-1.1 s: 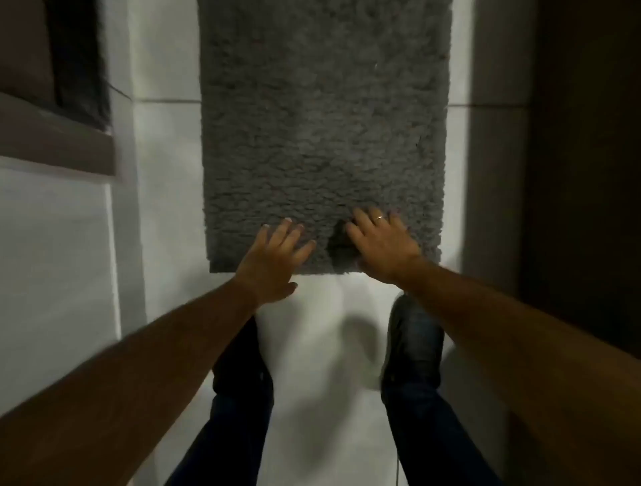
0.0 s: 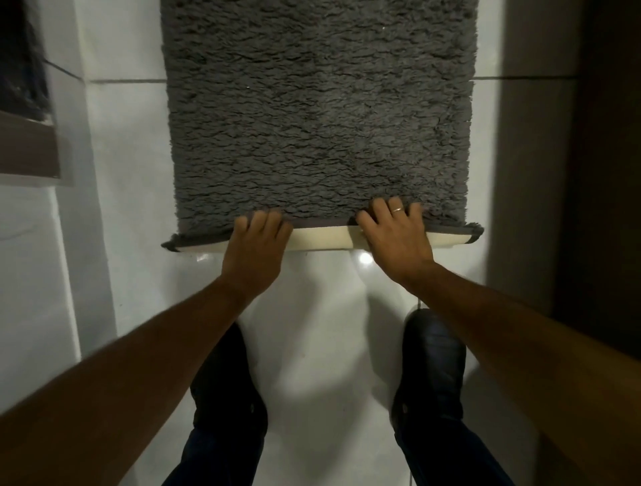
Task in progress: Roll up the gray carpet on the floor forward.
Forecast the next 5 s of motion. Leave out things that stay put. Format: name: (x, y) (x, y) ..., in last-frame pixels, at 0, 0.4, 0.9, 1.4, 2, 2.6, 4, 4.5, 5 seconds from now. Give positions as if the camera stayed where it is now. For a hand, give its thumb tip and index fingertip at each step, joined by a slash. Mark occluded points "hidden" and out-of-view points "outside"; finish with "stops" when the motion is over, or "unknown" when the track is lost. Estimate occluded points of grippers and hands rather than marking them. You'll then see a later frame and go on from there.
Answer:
gray shaggy carpet with cream backing: (320, 125) (321, 122) (319, 99) (317, 93) (318, 92) (319, 85) (322, 162) (325, 136) (332, 194)
left hand: (271, 247)/(278, 228) (267, 247)/(279, 217) (273, 223)/(276, 202) (277, 208)/(278, 167) (275, 230)/(273, 212) (281, 209)/(277, 172) (279, 262)/(281, 217) (293, 238)/(273, 150) (288, 251)/(289, 204)
right hand: (380, 239)/(372, 221) (377, 245)/(386, 210) (374, 217)/(374, 202) (361, 217)/(380, 175) (370, 220)/(373, 209) (376, 207)/(378, 173) (360, 265)/(372, 218) (348, 205)/(377, 149) (376, 248)/(372, 189)

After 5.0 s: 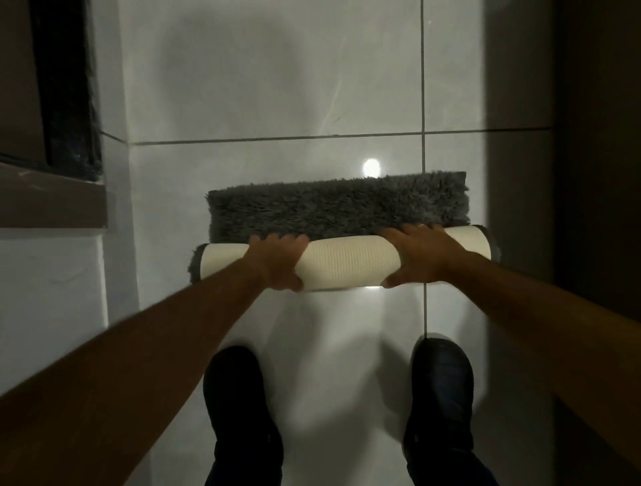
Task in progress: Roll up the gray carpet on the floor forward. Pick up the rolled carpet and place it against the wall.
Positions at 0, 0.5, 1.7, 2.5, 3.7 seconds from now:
gray shaggy carpet with cream backing: (343, 238) (336, 222) outside hidden outside
left hand: (303, 288)/(303, 244) (310, 273)/(304, 219) outside unknown
right hand: (382, 283)/(377, 230) (336, 219)/(337, 178) outside unknown

